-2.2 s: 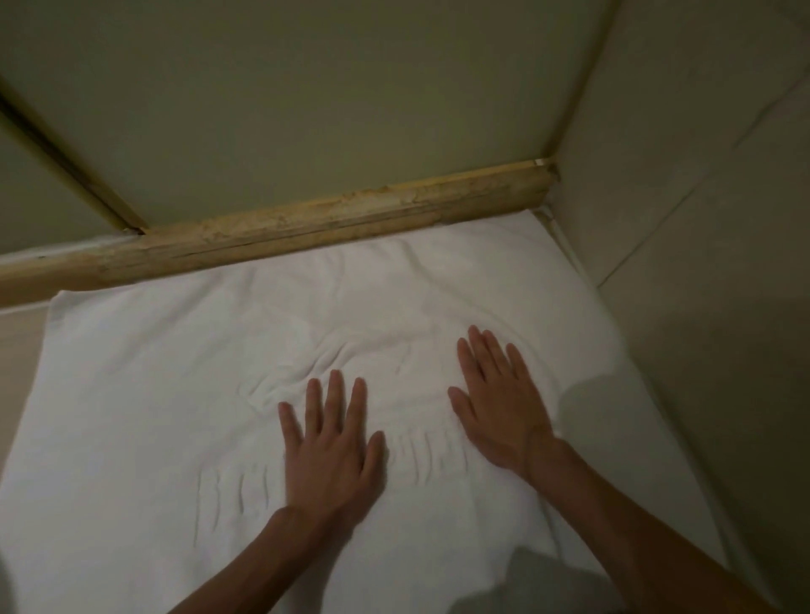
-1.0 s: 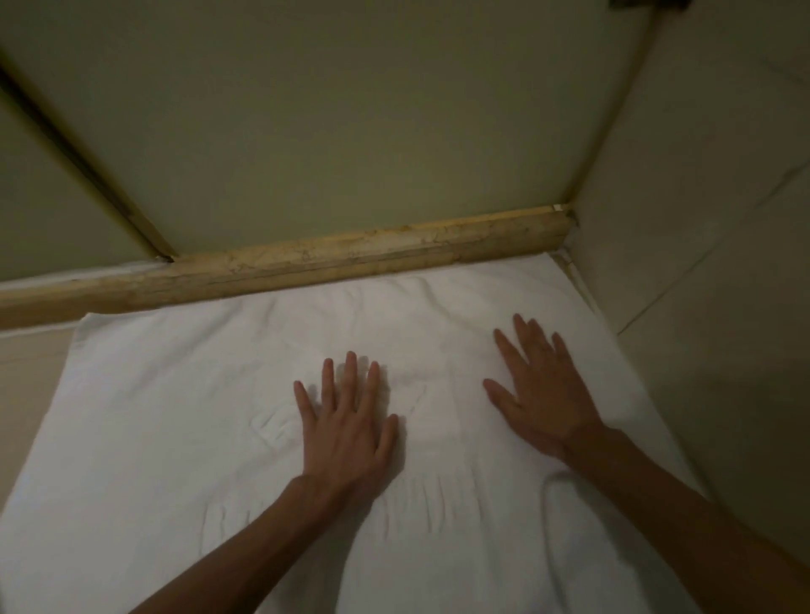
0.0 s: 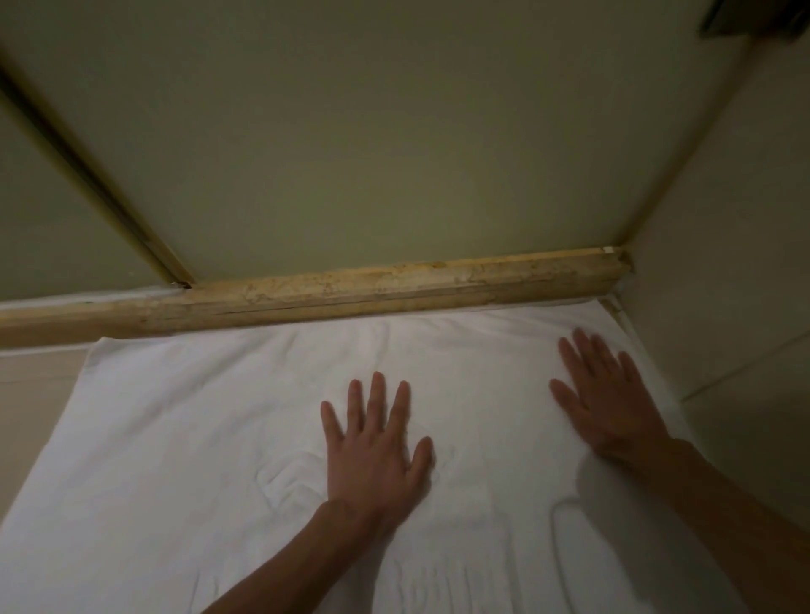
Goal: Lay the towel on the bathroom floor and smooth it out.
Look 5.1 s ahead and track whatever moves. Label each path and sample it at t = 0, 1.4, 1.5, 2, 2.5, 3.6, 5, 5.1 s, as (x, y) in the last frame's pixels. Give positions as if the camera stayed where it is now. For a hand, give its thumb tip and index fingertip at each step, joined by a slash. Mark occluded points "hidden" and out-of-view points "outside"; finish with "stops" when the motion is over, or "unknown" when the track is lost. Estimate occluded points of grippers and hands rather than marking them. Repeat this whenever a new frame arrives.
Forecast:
white towel with embossed logo: (373, 513) (371, 506) (371, 508) (373, 496) (368, 475) (361, 498) (367, 503) (367, 504)
left hand: (427, 437)/(402, 376) (428, 438)/(404, 378) (428, 439)/(405, 379) (453, 432)/(429, 366) (588, 368)/(586, 324) (432, 375)/(425, 336) (183, 370)/(158, 355) (182, 371)/(157, 358)
right hand: (555, 379)/(565, 335) (528, 347)/(541, 307) (539, 345)/(555, 306) (558, 342)/(579, 308) (584, 352)/(592, 319) (449, 363)/(449, 320) (300, 445)/(289, 382) (299, 444)/(288, 382)

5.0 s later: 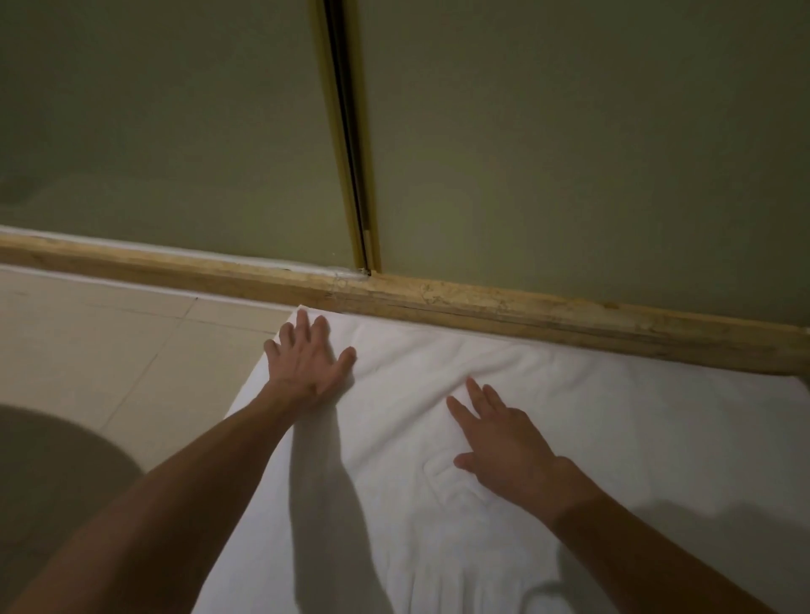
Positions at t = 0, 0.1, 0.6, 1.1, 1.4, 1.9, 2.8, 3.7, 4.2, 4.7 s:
white towel with embossed logo: (513, 525) (512, 526) (510, 525) (509, 524) (510, 531) (486, 549) (546, 571) (562, 583) (547, 565) (535, 556)
left hand: (351, 349)/(323, 328) (350, 350)/(322, 330) (350, 352)/(321, 329) (335, 393)/(309, 349) (289, 477)/(265, 422) outside/(198, 576) outside/(425, 545) outside outside outside
right hand: (453, 449)/(447, 385) (452, 448)/(447, 385) (453, 449)/(447, 385) (445, 457)/(438, 406) (386, 529)/(389, 459) outside/(336, 543) outside/(471, 543) outside outside outside

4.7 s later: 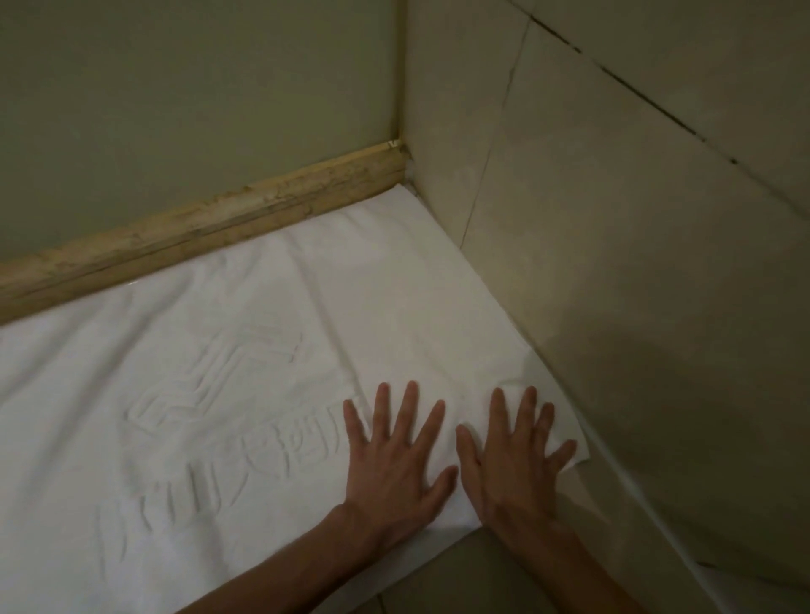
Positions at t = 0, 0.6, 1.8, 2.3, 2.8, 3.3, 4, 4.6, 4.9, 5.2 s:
white towel with embossed logo: (230, 415) (230, 418) (235, 421) (244, 407) (244, 399) (237, 397) (251, 386) (240, 401) stops
left hand: (452, 467)/(436, 407) (450, 450)/(430, 391) (346, 377)/(322, 327) (353, 330)/(327, 285) (338, 291)/(311, 251) (333, 284)/(306, 245) (208, 302)/(160, 275) (145, 324)/(90, 306) (117, 330)/(68, 312) (71, 345)/(21, 332)
right hand: (464, 429)/(499, 390) (462, 427)/(501, 387) (397, 368)/(414, 348) (363, 293)/(370, 253) (367, 279)/(376, 240) (369, 261)/(377, 230) (279, 285)/(282, 247) (260, 304)/(269, 269) stops

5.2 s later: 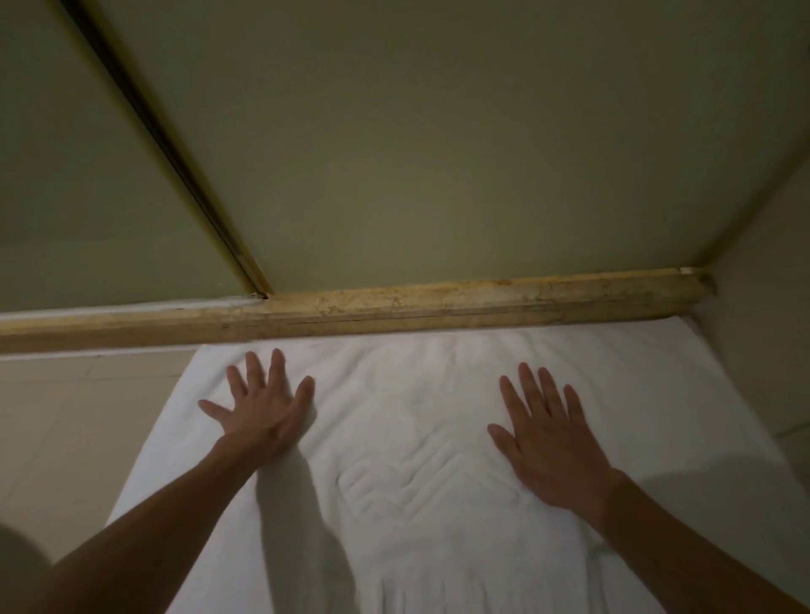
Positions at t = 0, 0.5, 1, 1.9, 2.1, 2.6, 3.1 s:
white towel with embossed logo: (440, 519) (437, 517) (437, 519) (435, 520) (436, 527) (434, 543) (437, 554)
left hand: (309, 379)/(277, 349) (278, 371)/(238, 346) (275, 370)/(236, 347) (344, 424)/(321, 376) (376, 504)/(352, 432) (381, 591)/(361, 504) (361, 598)/(349, 504)
right hand: (504, 425)/(504, 371) (501, 424)/(503, 374) (497, 426)/(503, 373) (453, 480)/(469, 420) (424, 529)/(439, 458) (397, 594)/(417, 506) (390, 606)/(404, 530)

